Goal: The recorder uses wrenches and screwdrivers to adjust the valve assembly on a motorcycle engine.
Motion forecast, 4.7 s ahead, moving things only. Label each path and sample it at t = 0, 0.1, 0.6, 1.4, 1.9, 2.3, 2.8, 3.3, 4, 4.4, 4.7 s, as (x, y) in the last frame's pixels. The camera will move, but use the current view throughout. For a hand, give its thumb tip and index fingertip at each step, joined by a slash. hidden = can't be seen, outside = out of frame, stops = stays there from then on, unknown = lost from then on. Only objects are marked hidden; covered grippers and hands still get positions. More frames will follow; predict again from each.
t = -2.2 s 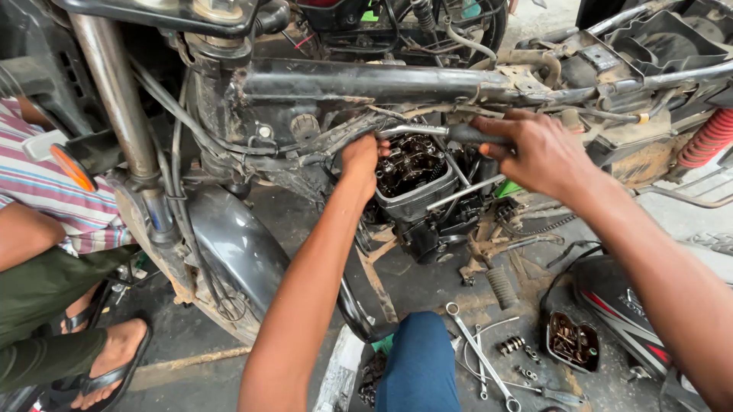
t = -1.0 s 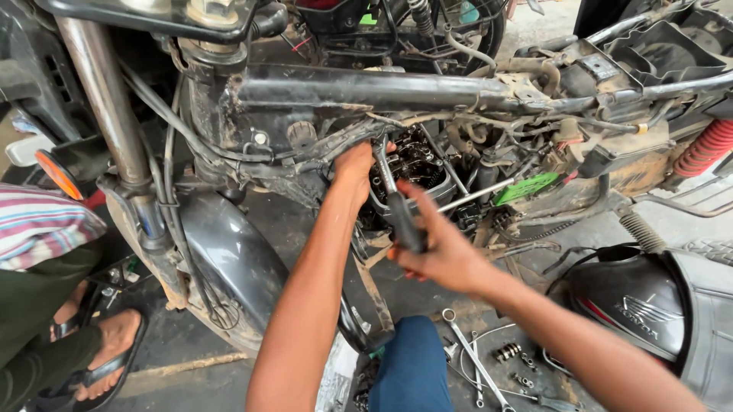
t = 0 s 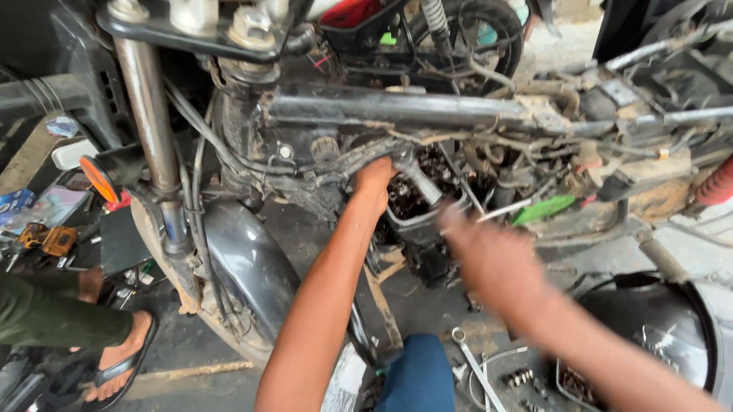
ratchet wrench with black grip: (438, 200) (411, 217) (451, 196) (453, 209) (447, 207) (479, 194) (494, 174) (493, 174) (502, 162) (419, 227) (445, 217)
left hand: (401, 156)/(405, 149) (396, 163)/(405, 164) (399, 154)/(400, 151) (414, 153)/(420, 148) (417, 153)/(424, 152) (419, 157)/(429, 157) (413, 156)/(423, 154) (412, 166)/(418, 170) (416, 163)/(422, 162) (409, 163)/(409, 160) (399, 160)/(398, 156)
right hand: (480, 242)/(453, 210) (453, 279)/(404, 246) (484, 246)/(482, 218) (462, 256)/(484, 256) (445, 264)/(472, 252) (498, 230)/(515, 223) (550, 184)/(561, 174) (542, 171)/(563, 169) (551, 162)/(570, 154) (425, 277)/(439, 226) (455, 244)/(446, 226)

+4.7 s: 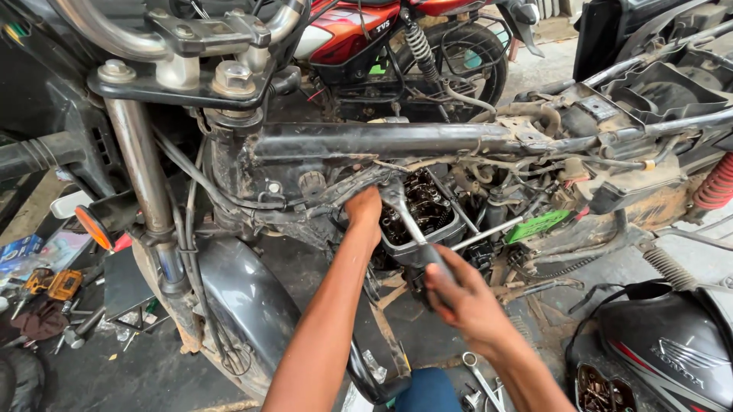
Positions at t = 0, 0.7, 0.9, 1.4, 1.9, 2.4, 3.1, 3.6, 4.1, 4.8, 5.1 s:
ratchet wrench with black grip: (420, 240) (472, 314) (471, 306) (445, 220) (430, 192) (437, 160) (404, 205) (428, 186) (423, 171) (421, 168) (428, 164)
left hand: (376, 186)/(376, 183) (376, 185)/(371, 187) (376, 180)/(372, 183) (377, 185)/(375, 182) (376, 179)/(371, 173) (377, 177)/(368, 175) (368, 183)/(367, 175) (374, 193)/(369, 187) (372, 187)/(362, 182) (361, 179)/(356, 170) (363, 182)/(361, 178)
right hand: (431, 267)/(423, 249) (499, 345)/(470, 324) (499, 336)/(467, 316) (461, 230)/(445, 235) (450, 197)/(440, 205) (469, 151)/(462, 153) (417, 246)/(421, 205) (465, 207)/(449, 181) (464, 184)/(456, 165) (463, 184)/(445, 164) (471, 178)/(454, 156)

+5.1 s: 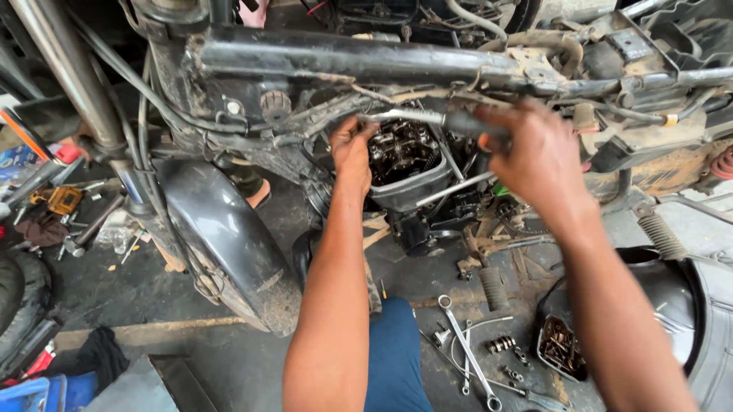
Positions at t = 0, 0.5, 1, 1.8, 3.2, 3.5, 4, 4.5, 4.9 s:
ratchet wrench with black grip: (442, 119) (421, 134) (383, 167) (434, 116) (403, 154) (409, 128) (380, 163) (405, 129) (420, 121)
left hand: (376, 123)/(374, 118) (370, 130)/(368, 121) (366, 132)/(363, 126) (381, 127)/(379, 124) (371, 128)/(367, 118) (369, 127)/(367, 121) (360, 136)/(358, 135) (368, 136)/(367, 132) (365, 135)/(365, 130)
right hand: (491, 144)/(477, 113) (469, 164)/(474, 131) (408, 224)/(401, 184) (496, 142)/(494, 104) (429, 200)/(438, 175) (455, 158)/(459, 124) (399, 200)/(421, 181) (454, 142)/(462, 116) (469, 127)/(473, 104)

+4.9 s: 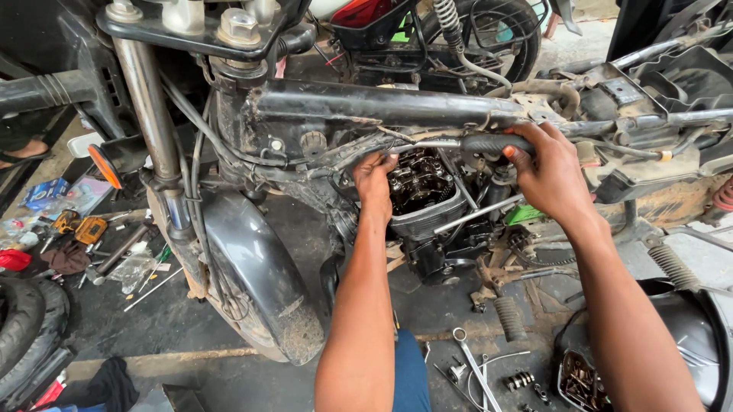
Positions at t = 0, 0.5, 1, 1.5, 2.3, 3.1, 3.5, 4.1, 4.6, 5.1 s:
ratchet wrench with black grip: (458, 143) (439, 177) (457, 146) (428, 181) (459, 155) (469, 168) (431, 208) (488, 95) (385, 155) (442, 127)
left hand: (396, 156)/(396, 152) (397, 160)/(397, 151) (397, 159)/(397, 157) (394, 165)/(393, 156) (397, 163)/(394, 162) (401, 174)/(397, 173) (391, 175)/(387, 172) (388, 118)/(389, 109) (375, 121)/(378, 109) (368, 126)/(371, 120)
right hand: (506, 149)/(510, 128) (472, 215)/(471, 200) (513, 162)/(522, 130) (459, 221)/(469, 173) (511, 173)/(509, 143) (506, 190)/(508, 158) (448, 258)/(455, 221) (532, 114)/(534, 86) (361, 236)/(358, 216) (454, 179)/(449, 178)

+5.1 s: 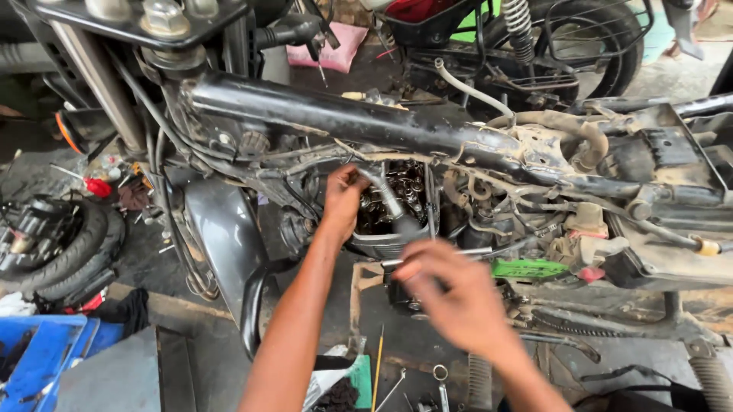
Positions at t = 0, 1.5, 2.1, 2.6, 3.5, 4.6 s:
ratchet wrench with black grip: (399, 215) (445, 171) (429, 203) (440, 191) (378, 219) (410, 218)
left hand: (370, 179)/(373, 173) (392, 176)/(387, 180) (388, 179)/(389, 175) (395, 172)/(395, 166) (387, 172)/(395, 163) (404, 176)/(409, 165)
right hand: (403, 275)/(400, 271) (475, 177)/(469, 169) (439, 232)/(452, 219) (459, 218)/(473, 209) (361, 278)/(384, 227) (413, 271)/(411, 266)

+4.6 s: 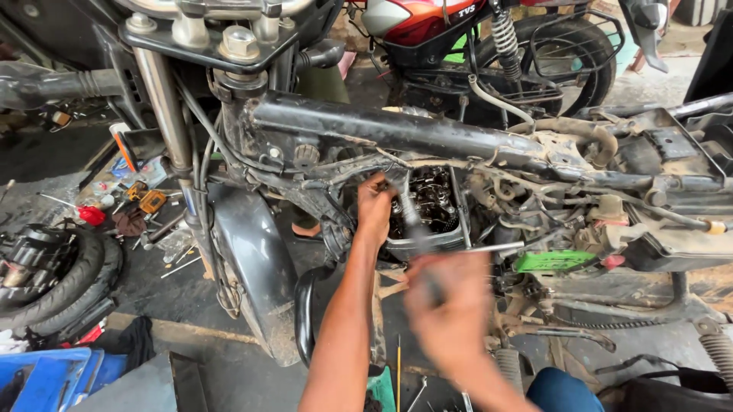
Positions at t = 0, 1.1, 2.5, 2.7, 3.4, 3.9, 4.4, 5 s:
ratchet wrench with black grip: (415, 229) (444, 218) (438, 216) (446, 210) (393, 250) (422, 226) (440, 200) (406, 234)
left hand: (399, 188)/(403, 178) (415, 190)/(418, 181) (390, 191)/(392, 183) (391, 193)/(391, 189) (386, 197)/(389, 190) (385, 200)/(385, 197) (390, 196)/(389, 195) (387, 195)/(389, 190)
right hand: (421, 282)/(419, 277) (448, 265)/(464, 246) (484, 240)/(501, 246) (471, 226)/(500, 220) (388, 302)/(398, 291) (438, 258)/(464, 260) (481, 209)/(493, 202) (416, 279)/(430, 276)

